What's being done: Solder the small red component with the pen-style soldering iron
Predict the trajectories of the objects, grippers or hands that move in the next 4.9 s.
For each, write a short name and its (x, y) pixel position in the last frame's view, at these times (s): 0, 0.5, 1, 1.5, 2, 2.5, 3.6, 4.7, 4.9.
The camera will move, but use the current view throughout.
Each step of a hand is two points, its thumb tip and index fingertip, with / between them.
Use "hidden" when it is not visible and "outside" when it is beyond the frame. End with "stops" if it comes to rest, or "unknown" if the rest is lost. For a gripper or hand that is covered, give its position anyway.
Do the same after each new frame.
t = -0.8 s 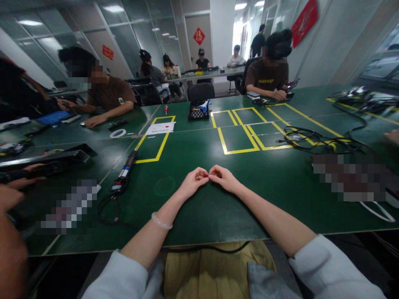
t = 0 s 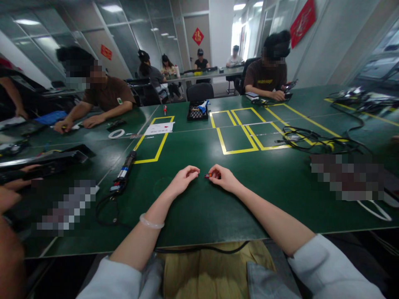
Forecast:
black pen-style soldering iron: (124, 171) (125, 170) (129, 169) (183, 163) (203, 164) (203, 162) (120, 171) stops
left hand: (199, 173)/(200, 172) (131, 183)/(122, 174) (135, 186)/(128, 178) (189, 183)/(183, 171) (208, 184)/(203, 171) (209, 178)/(201, 169) (123, 183)/(114, 177) (209, 177)/(210, 169) (208, 176)/(209, 168)

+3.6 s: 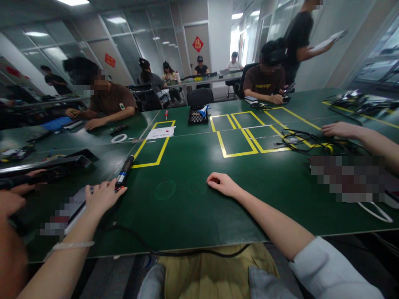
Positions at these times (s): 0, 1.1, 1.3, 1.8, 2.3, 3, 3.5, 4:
black pen-style soldering iron: (123, 174) (124, 175) (124, 175) (124, 175) (124, 175) (124, 175) (124, 173) (138, 172)
left hand: (125, 187)/(117, 181) (209, 180)/(210, 172) (209, 179)/(210, 171) (209, 181)/(207, 180) (208, 181)/(206, 178) (192, 177)/(192, 170) (127, 190)/(117, 186) (147, 187)/(140, 181)

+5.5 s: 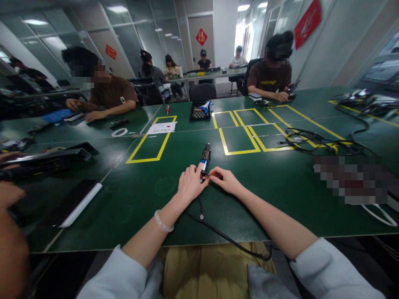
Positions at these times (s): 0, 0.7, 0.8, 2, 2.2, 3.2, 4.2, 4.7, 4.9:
black pen-style soldering iron: (204, 163) (144, 167) (136, 166) (125, 167) (125, 167) (125, 167) (126, 165) (150, 164) (164, 164)
left hand: (207, 179)/(202, 164) (145, 179)/(138, 169) (138, 179)/(131, 169) (210, 174)/(213, 168) (207, 172)/(210, 172) (211, 179)/(208, 177) (132, 180)/(123, 171) unknown

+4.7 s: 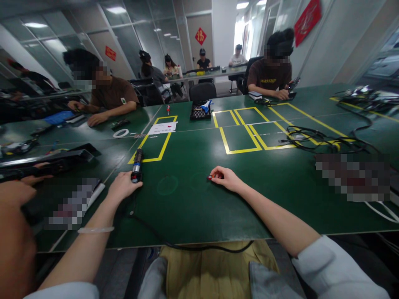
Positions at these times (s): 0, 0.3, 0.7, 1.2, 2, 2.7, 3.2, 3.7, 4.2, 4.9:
black pen-style soldering iron: (152, 164) (166, 164) (205, 163) (208, 162) (166, 165) (138, 164) stops

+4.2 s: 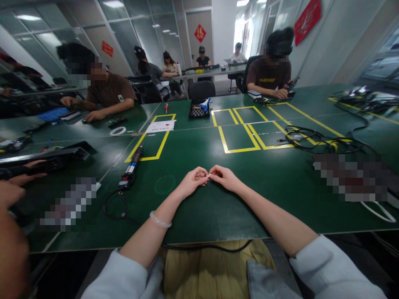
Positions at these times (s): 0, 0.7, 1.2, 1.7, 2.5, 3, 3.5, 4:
black pen-style soldering iron: (132, 167) (132, 167) (132, 167) (134, 166) (198, 161) (206, 162) (204, 162) (158, 165)
left hand: (210, 179)/(208, 176) (206, 173)/(207, 172) (148, 172)/(138, 162) (139, 182)/(131, 173) (204, 181)/(198, 166) (210, 181)/(205, 165) (206, 178)/(201, 162) (158, 179)/(152, 167)

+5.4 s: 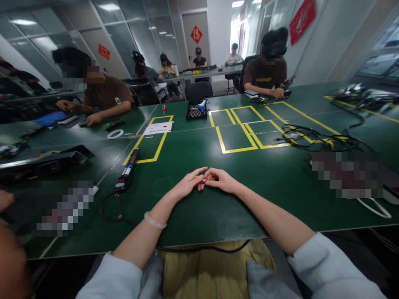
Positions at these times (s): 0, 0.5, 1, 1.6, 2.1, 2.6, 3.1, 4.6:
black pen-style soldering iron: (128, 169) (128, 169) (128, 169) (128, 169) (127, 168) (159, 164) (198, 164) (146, 164)
left hand: (205, 176)/(207, 168) (206, 178)/(204, 178) (206, 182)/(203, 179) (153, 172)/(145, 162) (133, 182)/(126, 175) (165, 180)/(159, 172) (204, 184)/(199, 170) (146, 178)/(140, 169)

